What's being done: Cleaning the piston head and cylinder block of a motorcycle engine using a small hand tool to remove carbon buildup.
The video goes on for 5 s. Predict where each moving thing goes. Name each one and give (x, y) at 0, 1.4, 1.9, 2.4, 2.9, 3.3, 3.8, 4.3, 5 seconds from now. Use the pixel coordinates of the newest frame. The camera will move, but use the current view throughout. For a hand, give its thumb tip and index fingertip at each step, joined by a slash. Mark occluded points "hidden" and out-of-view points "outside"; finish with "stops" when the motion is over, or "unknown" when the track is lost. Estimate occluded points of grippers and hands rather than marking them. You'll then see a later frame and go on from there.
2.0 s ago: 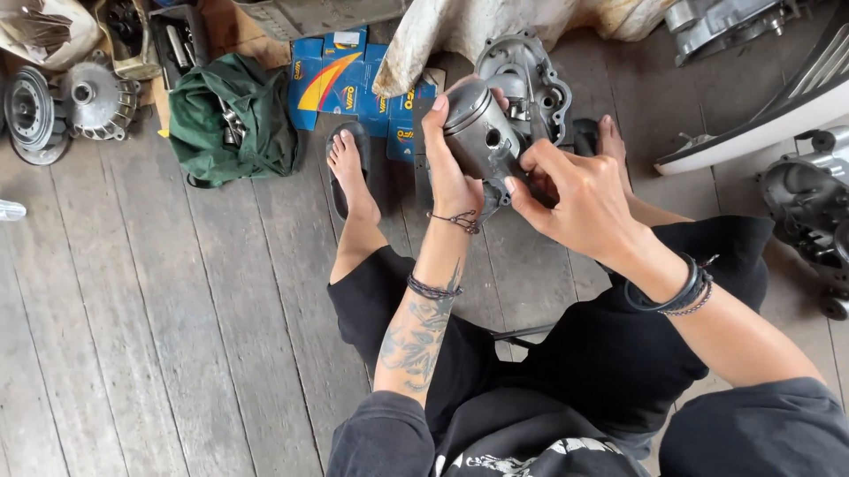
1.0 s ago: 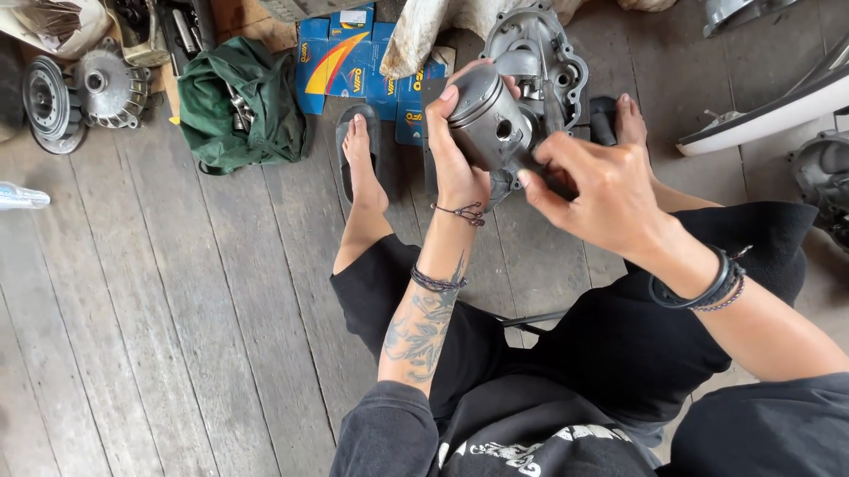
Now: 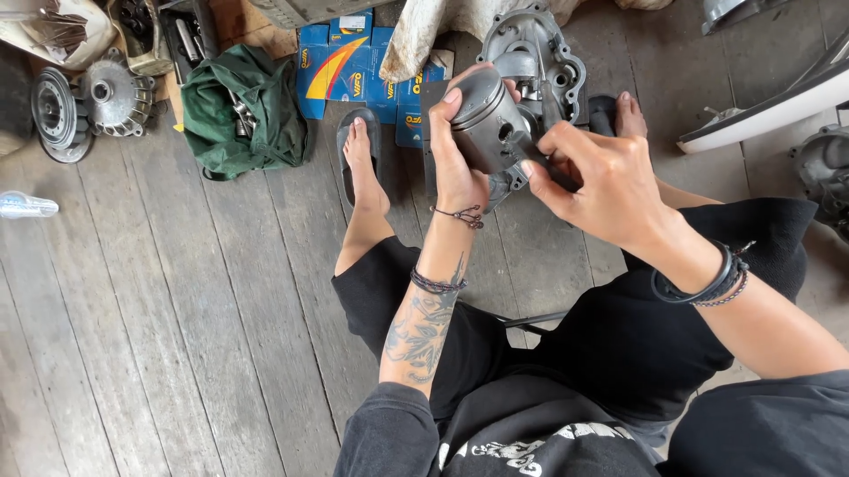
silver metal piston: (492, 122) (493, 123) (490, 123) (475, 119) (481, 120) (490, 122) (486, 122) (479, 119) (489, 124)
left hand: (458, 94)/(490, 71) (459, 97)/(486, 71) (458, 98)/(484, 71) (439, 99)/(471, 67) (449, 98)/(478, 70) (459, 97)/(490, 72) (455, 96)/(484, 72) (448, 95)/(478, 71) (461, 97)/(487, 78)

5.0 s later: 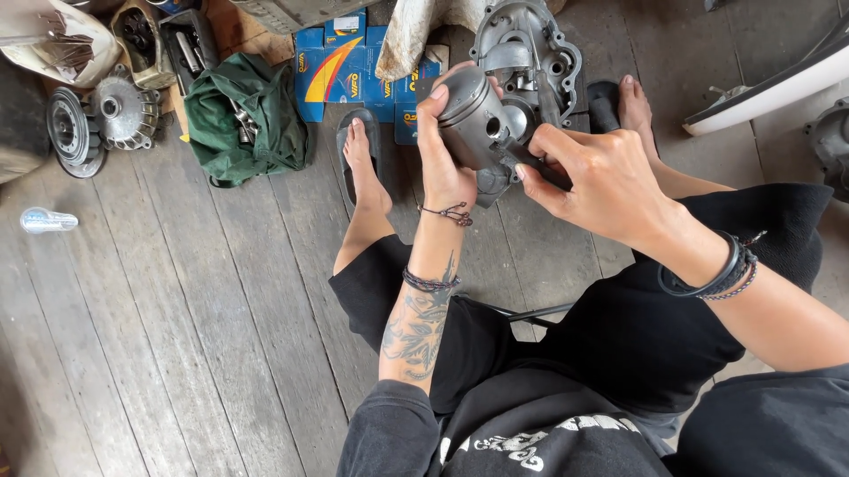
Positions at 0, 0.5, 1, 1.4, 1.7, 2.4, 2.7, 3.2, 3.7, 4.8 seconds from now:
left hand: (444, 92)/(470, 71) (420, 89)/(463, 67) (430, 93)/(466, 68) (445, 88)/(465, 60) (431, 87)/(463, 65) (434, 89)/(466, 67) (459, 91)/(467, 67) (450, 88)/(447, 75) (433, 89)/(461, 70) (418, 101)/(472, 81)

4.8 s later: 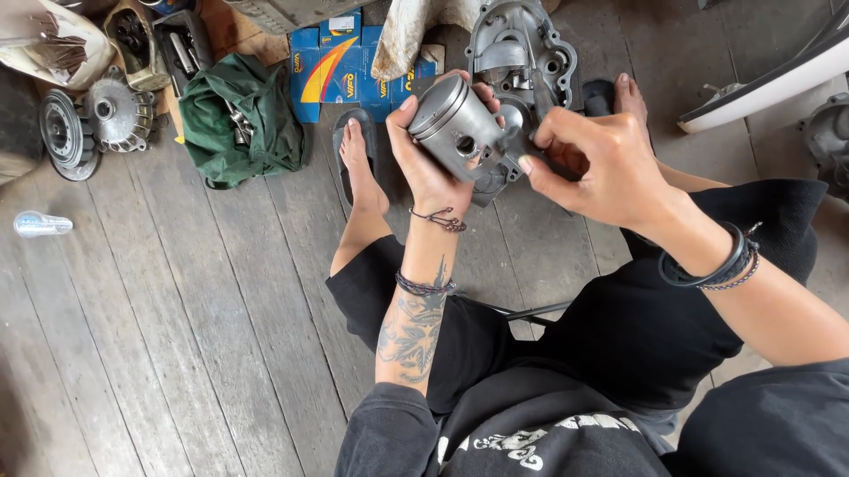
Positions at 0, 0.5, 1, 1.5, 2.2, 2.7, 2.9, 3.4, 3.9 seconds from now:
silver metal piston: (456, 127) (454, 131) (461, 137) (464, 133) (472, 127) stops
left hand: (414, 101)/(467, 82) (412, 104)/(466, 87) (421, 107)/(480, 92) (423, 106)/(479, 88) (437, 107)/(478, 87) (461, 108)/(486, 86) (455, 104)/(478, 82) (463, 106)/(489, 87) (458, 103)/(481, 84)
right hand: (526, 156)/(549, 158) (523, 166)/(544, 167) (518, 181)/(541, 175) (525, 159)/(548, 159) (519, 161)/(543, 163) (522, 156)/(548, 162) (519, 159)/(542, 160) stops

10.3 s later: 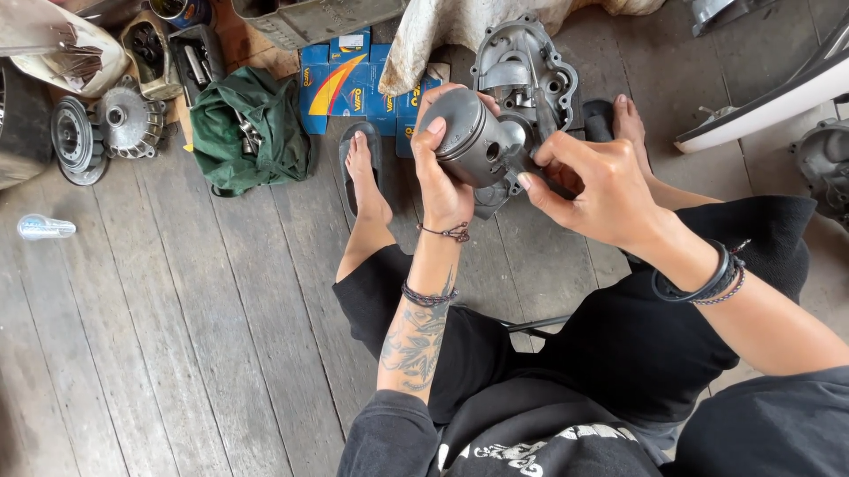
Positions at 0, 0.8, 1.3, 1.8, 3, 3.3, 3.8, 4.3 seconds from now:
small dark-handled wire brush: (553, 184) (551, 218) (555, 218) (546, 203) (564, 180) (553, 210) (564, 209) (560, 215)
left hand: (443, 123)/(465, 99) (457, 129)/(465, 96) (462, 127)/(462, 95) (492, 130)/(465, 92) (498, 138)/(478, 97) (481, 128)/(455, 93) (494, 125)/(471, 92) (470, 134)/(480, 108)
right hand: (523, 173)/(548, 174) (519, 170)/(546, 182) (522, 165)/(543, 181) (526, 147)/(547, 160) (544, 123)/(560, 141) (527, 159)/(544, 171) (535, 154)/(551, 168) (531, 166)/(549, 176)

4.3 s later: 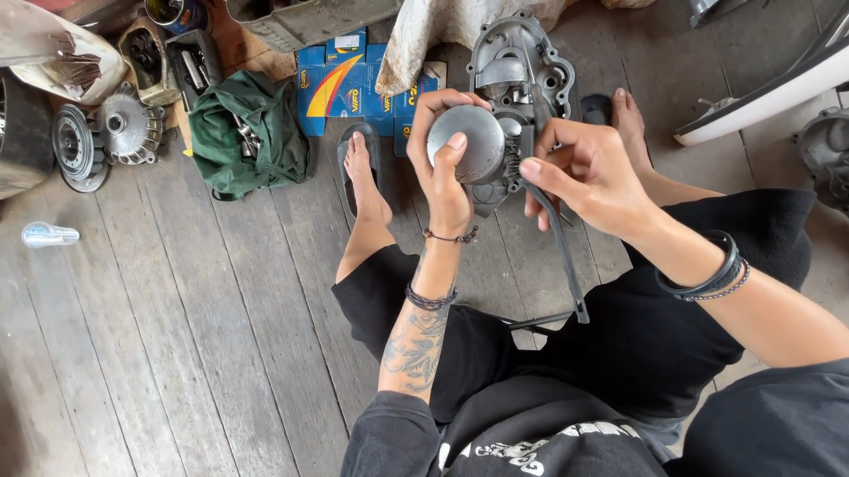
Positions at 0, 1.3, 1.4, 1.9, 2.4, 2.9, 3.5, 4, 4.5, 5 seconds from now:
silver metal piston: (467, 143) (459, 139) (454, 137) (449, 137) (445, 136) (452, 136) (472, 113) (467, 129) (497, 114) (508, 114)
small dark-handled wire brush: (553, 215) (520, 232) (513, 226) (507, 227) (507, 220) (517, 213) (540, 163) (561, 160) (608, 108) (602, 97)
left hand: (460, 135)/(470, 109) (443, 133)/(452, 107) (440, 130)/(446, 107) (429, 131)/(435, 109) (411, 130)/(426, 106) (418, 125)/(436, 105) (443, 97)/(443, 75) (455, 102)/(474, 82) (452, 75)/(480, 65) (470, 75)/(507, 90)
right hand: (523, 166)/(542, 176) (500, 191)/(525, 196) (495, 185)/(517, 192) (494, 184)/(515, 190) (493, 177)/(515, 185) (502, 168)/(525, 176) (514, 159)/(533, 153) (519, 161)/(539, 146) (573, 113)/(583, 101) (565, 104)/(566, 88)

